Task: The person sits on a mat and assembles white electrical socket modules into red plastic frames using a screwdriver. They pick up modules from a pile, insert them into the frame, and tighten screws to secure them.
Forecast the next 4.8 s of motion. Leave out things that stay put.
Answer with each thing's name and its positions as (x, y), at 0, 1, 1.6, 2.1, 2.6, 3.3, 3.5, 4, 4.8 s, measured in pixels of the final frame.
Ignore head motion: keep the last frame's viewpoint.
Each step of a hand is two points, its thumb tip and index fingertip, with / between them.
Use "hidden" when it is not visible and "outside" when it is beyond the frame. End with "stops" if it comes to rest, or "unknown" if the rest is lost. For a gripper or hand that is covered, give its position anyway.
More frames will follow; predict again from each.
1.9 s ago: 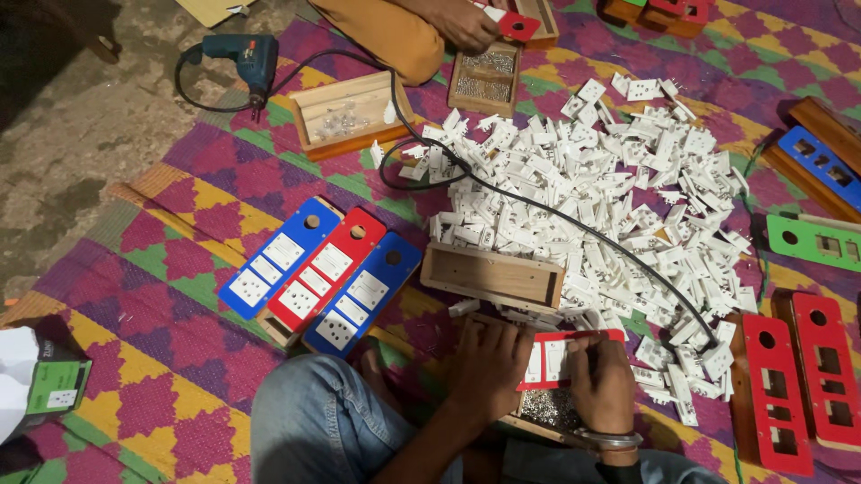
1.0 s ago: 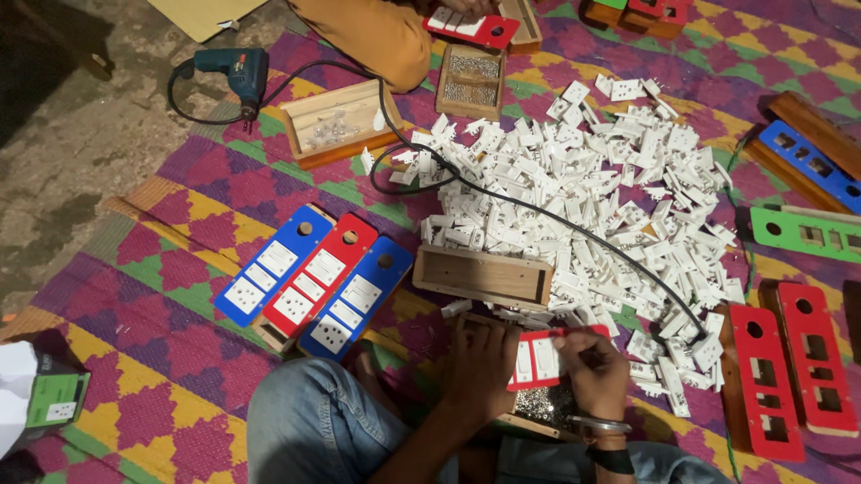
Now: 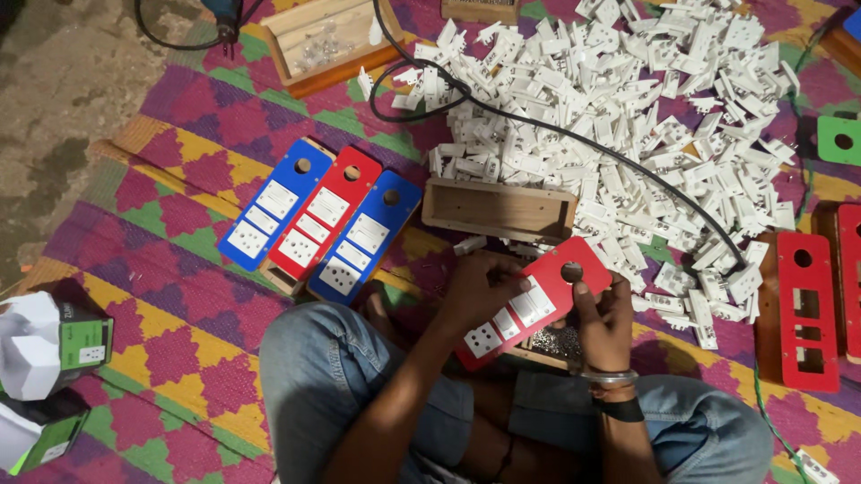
red faceplate with white sockets: (533, 304) (533, 301) (543, 293) (516, 229) (519, 241) (558, 291) (557, 294) (561, 278) (548, 291)
left hand: (526, 287)/(520, 274) (527, 281)/(524, 276) (532, 284)/(527, 265) (497, 285)/(461, 226) (508, 285)/(479, 225) (531, 331)/(535, 258) (532, 334)/(535, 268) (546, 322)/(524, 254) (525, 282)/(515, 281)
right hand: (580, 285)/(591, 270) (580, 285)/(593, 270) (590, 284)/(603, 267) (498, 324)/(509, 306) (503, 323)/(509, 318) (560, 285)/(561, 277) (557, 284)/(566, 285) (610, 283)/(605, 286) (582, 285)/(574, 290)

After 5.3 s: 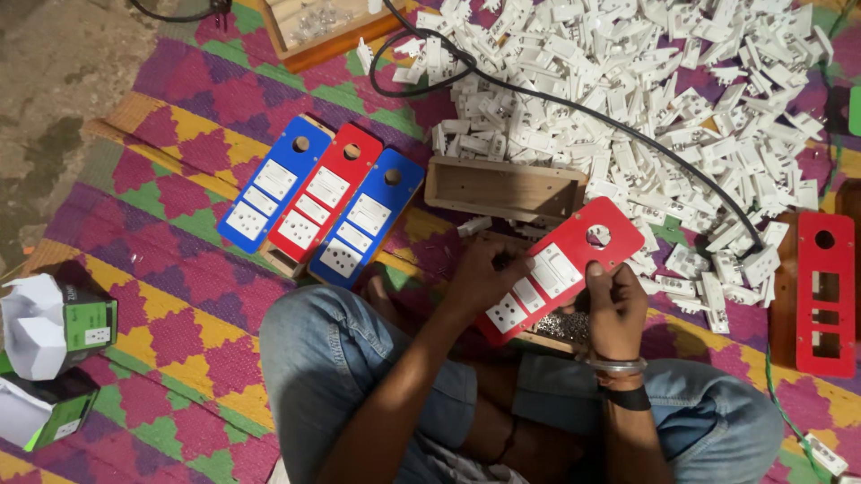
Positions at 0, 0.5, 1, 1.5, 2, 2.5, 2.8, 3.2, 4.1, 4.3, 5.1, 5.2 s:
red faceplate with white sockets: (557, 272) (579, 263) (562, 220) (540, 232) (550, 239) (551, 245) (560, 256) (568, 260) (562, 256) (562, 258) (535, 241) (546, 244)
left hand: (532, 264)/(526, 261) (566, 327)/(590, 268) (535, 300)/(549, 225) (496, 266)/(544, 229) (508, 273)/(552, 242) (509, 286)/(544, 263) (520, 290)/(552, 284) (534, 300)/(559, 258) (528, 288)/(559, 262) (528, 289)/(559, 266) (494, 263)/(542, 247) (501, 257)/(544, 247)
right hand: (594, 264)/(584, 270) (618, 255)/(607, 263) (587, 290)/(584, 279) (549, 320)/(557, 317) (551, 321)/(561, 321) (576, 296)/(574, 285) (595, 268)/(593, 259) (594, 267)/(589, 261) (591, 263)/(593, 254) (591, 260)/(595, 255) (605, 288)/(596, 241) (606, 280)/(604, 238)

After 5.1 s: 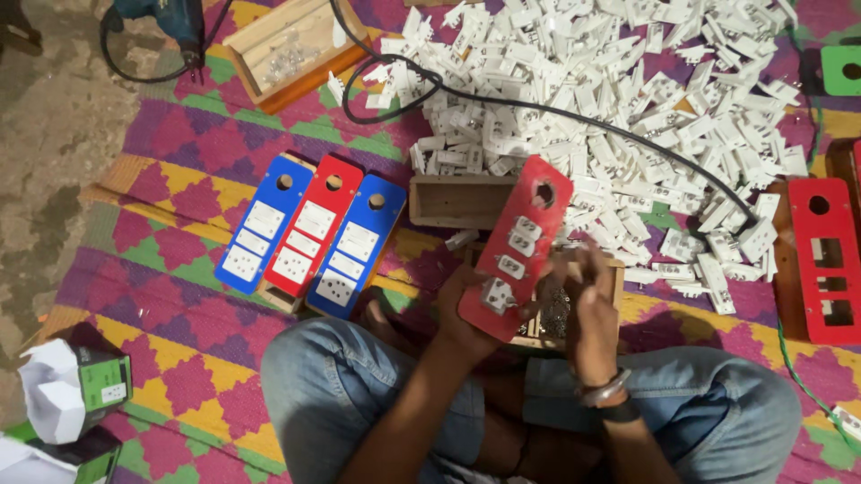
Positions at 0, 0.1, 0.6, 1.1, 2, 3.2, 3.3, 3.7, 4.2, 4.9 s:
red faceplate with white sockets: (517, 249) (528, 251) (529, 251) (521, 243) (546, 256) (552, 263) (546, 259) (518, 245) (523, 247) (543, 255)
left hand: (479, 277)/(526, 254) (484, 269)/(527, 254) (491, 272)/(530, 256) (489, 267)/(519, 249) (518, 293)/(539, 253) (527, 298)/(547, 248) (518, 290)/(539, 257) (482, 268)/(513, 257) (489, 266)/(514, 270) (521, 289)/(533, 245)
right hand: (590, 289)/(579, 240) (590, 280)/(588, 236) (597, 286)/(579, 242) (556, 323)/(563, 317) (573, 272)/(567, 266) (571, 260)/(574, 283) (585, 259)/(570, 279) (590, 286)/(573, 246) (596, 282)/(559, 259) (549, 325)/(553, 306)

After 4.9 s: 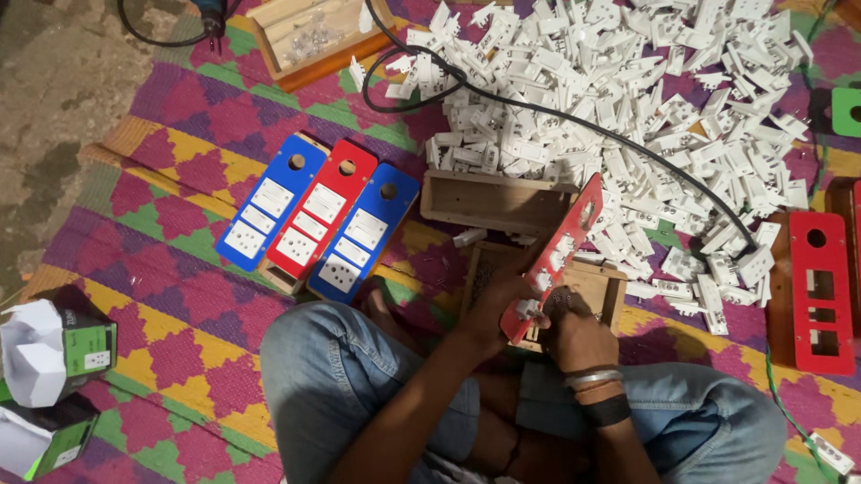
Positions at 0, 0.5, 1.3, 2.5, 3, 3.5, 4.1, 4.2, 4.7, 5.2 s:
red faceplate with white sockets: (553, 259) (562, 270) (574, 278) (570, 272) (556, 260) (547, 250) (537, 249) (536, 250) (540, 257) (544, 259)
left hand: (529, 290)/(543, 248) (547, 304)/(561, 252) (556, 326)/(573, 264) (549, 312)/(566, 260) (539, 296)/(550, 247) (535, 280)/(544, 263) (512, 277)/(517, 229) (513, 277)/(511, 227) (520, 281)/(522, 233) (526, 281)/(527, 239)
right hand: (547, 330)/(552, 312) (598, 292)/(595, 280) (600, 273)/(598, 267) (681, 286)/(678, 276) unknown

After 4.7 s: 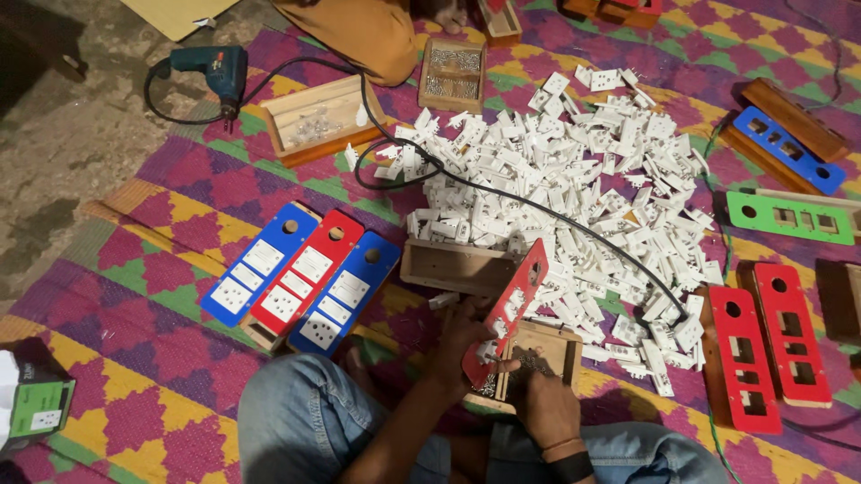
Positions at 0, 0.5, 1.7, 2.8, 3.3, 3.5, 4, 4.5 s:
red faceplate with white sockets: (506, 315) (509, 317) (534, 331) (537, 327) (539, 332) (540, 333) (543, 334) (547, 340)
left hand: (489, 335)/(491, 294) (495, 337)/(495, 300) (518, 362)/(527, 331) (523, 368)/(528, 332) (527, 374)/(530, 339) (527, 374)/(530, 337) (530, 376)/(534, 341) (532, 381)/(540, 344)
right hand: (520, 395)/(530, 390) (513, 382)/(515, 373) (545, 335)/(546, 332) (543, 335)/(548, 328) (560, 331)/(558, 338) (554, 333)/(558, 339) (560, 334)/(566, 345) (564, 336)/(569, 343)

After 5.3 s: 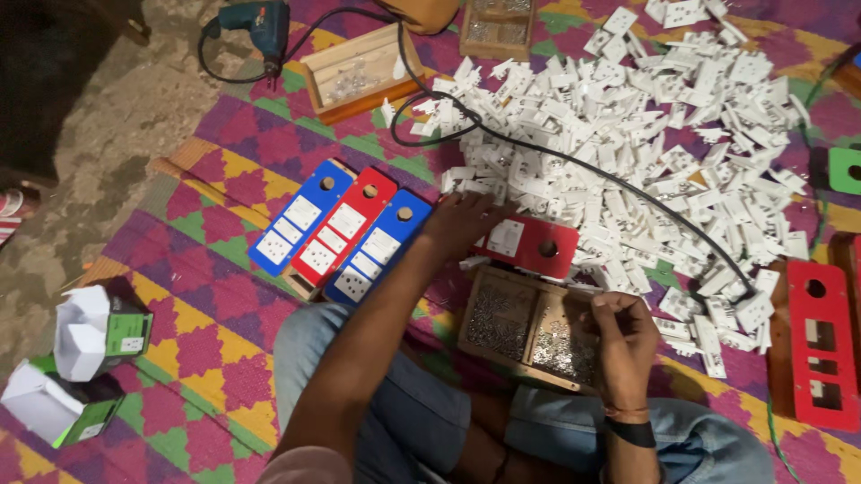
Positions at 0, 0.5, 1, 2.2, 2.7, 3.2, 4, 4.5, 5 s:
red faceplate with white sockets: (509, 238) (376, 180) (367, 194) stops
long wooden box: (506, 251) (387, 192) hidden (363, 206) stops
red faceplate with empty cutouts: (822, 346) hidden hidden (574, 295) (709, 259) (597, 270) (537, 287) (606, 300) (523, 272)
long varnished wooden box: (790, 343) hidden hidden (550, 278) (508, 271) (503, 231) stops
left hand: (475, 238)/(518, 199) (362, 220)/(342, 164) (346, 202)/(387, 160) (582, 341)/(560, 284) (502, 274)/(504, 221) (522, 210)/(520, 190) (454, 236)/(473, 236) (540, 305)/(549, 291) (480, 254)/(500, 244)
right hand: (599, 302)/(599, 302) (589, 302)/(589, 302) (566, 306)/(567, 303) (561, 372)/(582, 345) (652, 328)/(647, 304) (559, 316)/(575, 301) (607, 322)/(599, 307) (552, 327)/(554, 312) (582, 302)/(563, 312)

